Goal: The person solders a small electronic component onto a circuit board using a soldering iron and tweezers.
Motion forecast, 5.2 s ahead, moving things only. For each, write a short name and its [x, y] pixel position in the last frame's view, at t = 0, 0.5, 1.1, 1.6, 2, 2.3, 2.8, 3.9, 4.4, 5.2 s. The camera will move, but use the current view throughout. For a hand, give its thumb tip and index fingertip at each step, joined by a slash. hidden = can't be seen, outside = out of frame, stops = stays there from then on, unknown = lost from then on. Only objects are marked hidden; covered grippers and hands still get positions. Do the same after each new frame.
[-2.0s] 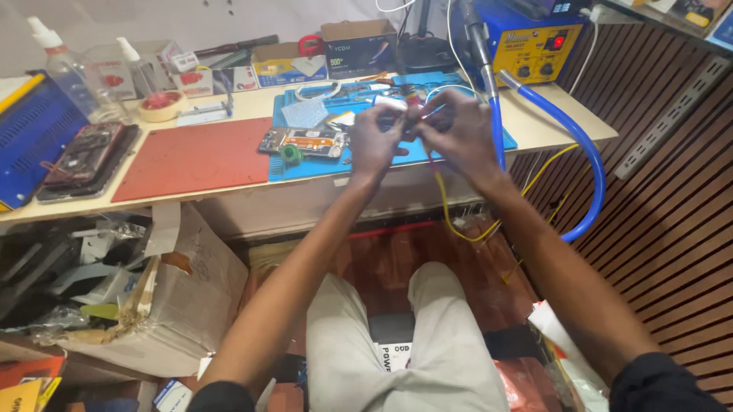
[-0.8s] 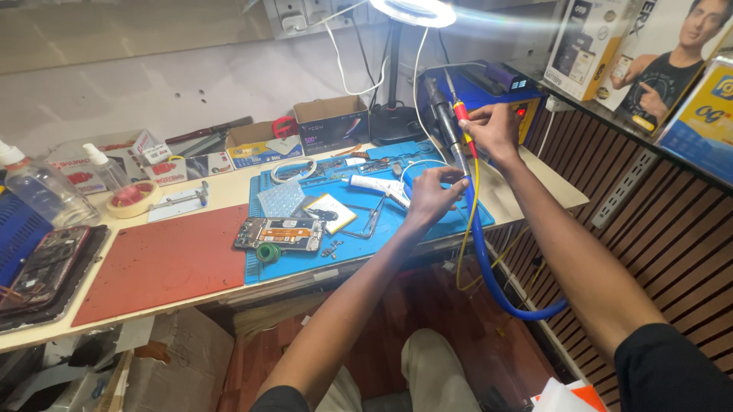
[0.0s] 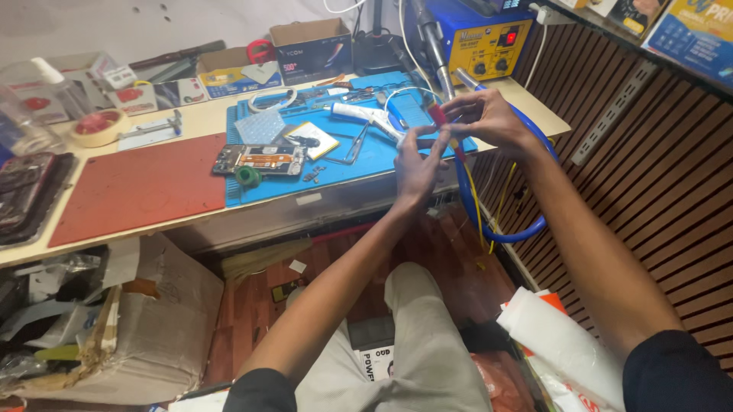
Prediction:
red and yellow soldering iron: [440, 118] [449, 13] outside [442, 13] [442, 51] hidden hidden hidden hidden hidden
left hand: [448, 132]/[433, 130] [447, 98]/[441, 89] [450, 87]/[443, 75] [414, 107]/[411, 101] [344, 155]/[347, 146] [311, 178]/[314, 172] [308, 181]/[314, 175] [309, 183]/[305, 180] [304, 181]/[295, 176] [322, 179]/[325, 161]
right hand: [447, 134]/[440, 112] [450, 28]/[457, 17] [431, 12]/[441, 3] [439, 46]/[457, 35] [342, 107]/[347, 103] [346, 152]/[344, 146] [362, 157]/[353, 151] [368, 152]/[359, 143] [394, 137]/[392, 116] [395, 111]/[408, 111]

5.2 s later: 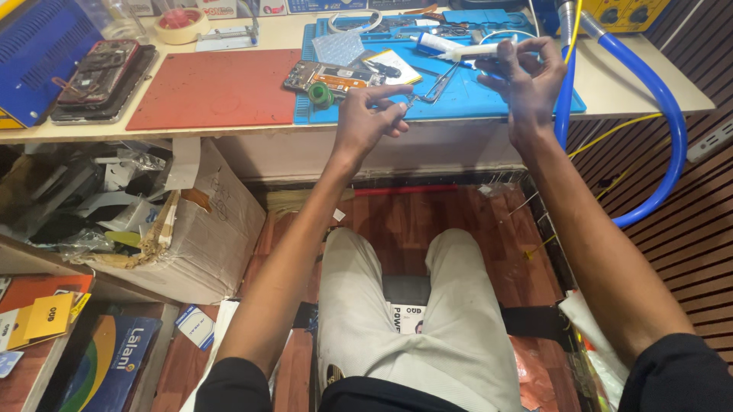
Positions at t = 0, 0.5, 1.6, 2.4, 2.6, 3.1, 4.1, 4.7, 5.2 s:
flux syringe: [483, 51] [492, 57] [468, 73] [464, 79] stops
right hand: [505, 40]/[517, 45] [492, 56]/[500, 53] [459, 77]/[474, 66] [453, 84]/[471, 69] stops

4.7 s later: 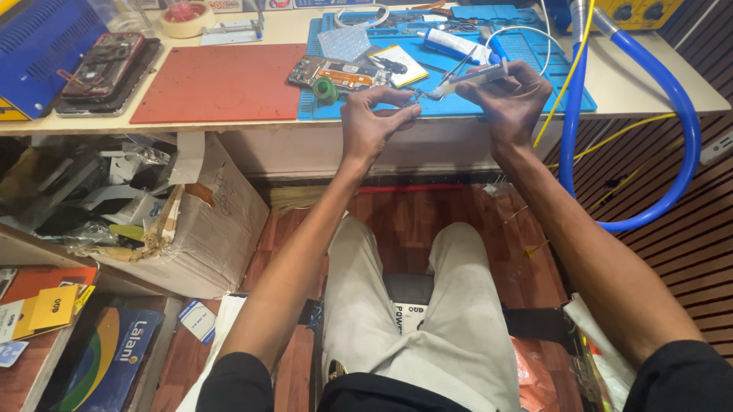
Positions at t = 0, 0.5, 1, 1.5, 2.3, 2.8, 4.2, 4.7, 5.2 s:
flux syringe: [478, 78] [477, 76] [478, 76] [490, 34] [477, 66] stops
small circuit board: [419, 95] [417, 94] [417, 94] [413, 92] [415, 110] [413, 115] [420, 117] stops
left hand: [418, 108]/[413, 92] [418, 108]/[413, 91] [417, 106]/[412, 90] [411, 100]/[409, 88] [405, 94]/[406, 93] [391, 91]/[392, 87] [392, 108]/[392, 87] [392, 103]/[390, 97] [405, 99]/[405, 92]
right hand: [462, 83]/[481, 74] [463, 80]/[484, 71] [464, 78]/[486, 70] [513, 52]/[509, 50] [450, 95]/[442, 85] [428, 120]/[429, 118] [427, 123]/[430, 121] [438, 111]/[438, 104] [444, 100]/[436, 91]

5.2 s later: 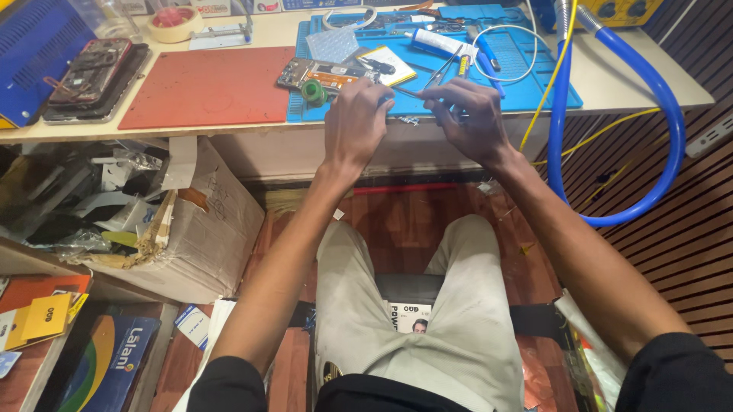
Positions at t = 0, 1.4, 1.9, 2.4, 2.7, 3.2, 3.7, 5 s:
left hand: [391, 103]/[390, 95] outside outside outside outside [495, 26]/outside [493, 41]/[481, 23] [544, 17]/[544, 2]
right hand: [429, 102]/[421, 93] outside outside outside outside outside outside [550, 14]/[535, 31]

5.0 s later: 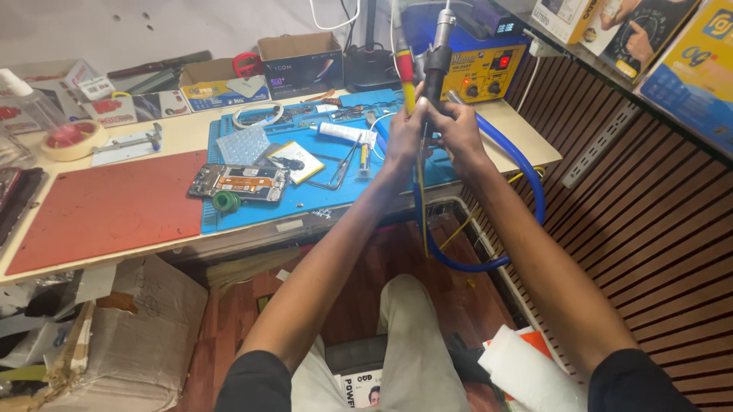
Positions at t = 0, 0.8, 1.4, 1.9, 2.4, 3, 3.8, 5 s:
red and yellow soldering iron: [405, 71] [403, 81] [408, 78] [426, 82] [426, 77] [422, 84] [416, 96] [416, 96]
black hot air gun with blue hose: [435, 74] [465, 68] [469, 62] [478, 60] [475, 65] [424, 110] [302, 215] [298, 260]
left hand: [421, 103]/[421, 87] [412, 98]/[410, 110] [420, 94]/[418, 103] [434, 107]/[435, 115] [442, 97]/[441, 106] [416, 119]/[398, 105] [326, 224]/[320, 204] [326, 247]/[321, 249]
right hand: [425, 101]/[418, 111] [455, 82]/[446, 95] [459, 81]/[448, 89] [467, 81]/[454, 86] [464, 83]/[452, 88] [417, 140]/[410, 133] [320, 238]/[313, 214] [332, 229]/[332, 224]

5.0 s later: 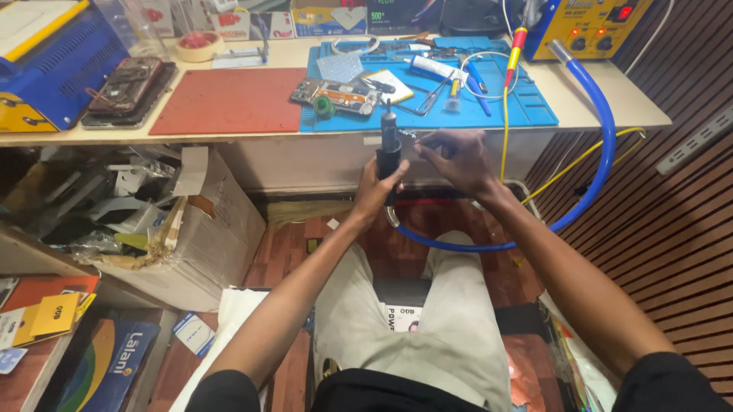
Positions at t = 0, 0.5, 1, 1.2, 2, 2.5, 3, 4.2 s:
black hot air gun with blue hose: [389, 158] [383, 156] [385, 161] [383, 159] [393, 165] [388, 167] [393, 168] [395, 178]
left hand: [407, 163]/[399, 167] [402, 162]/[394, 166] [405, 167]/[399, 167] [402, 166]/[394, 168] [413, 171]/[405, 173] [406, 176]/[398, 175] [411, 179]/[403, 180] [407, 193]/[390, 182]
right hand: [418, 143]/[419, 139] [424, 143]/[427, 138] [429, 139]/[432, 135] [428, 138]/[431, 134] [436, 135]/[439, 131] [429, 136]/[432, 132] [433, 128]/[436, 128] [459, 83]/[446, 72]

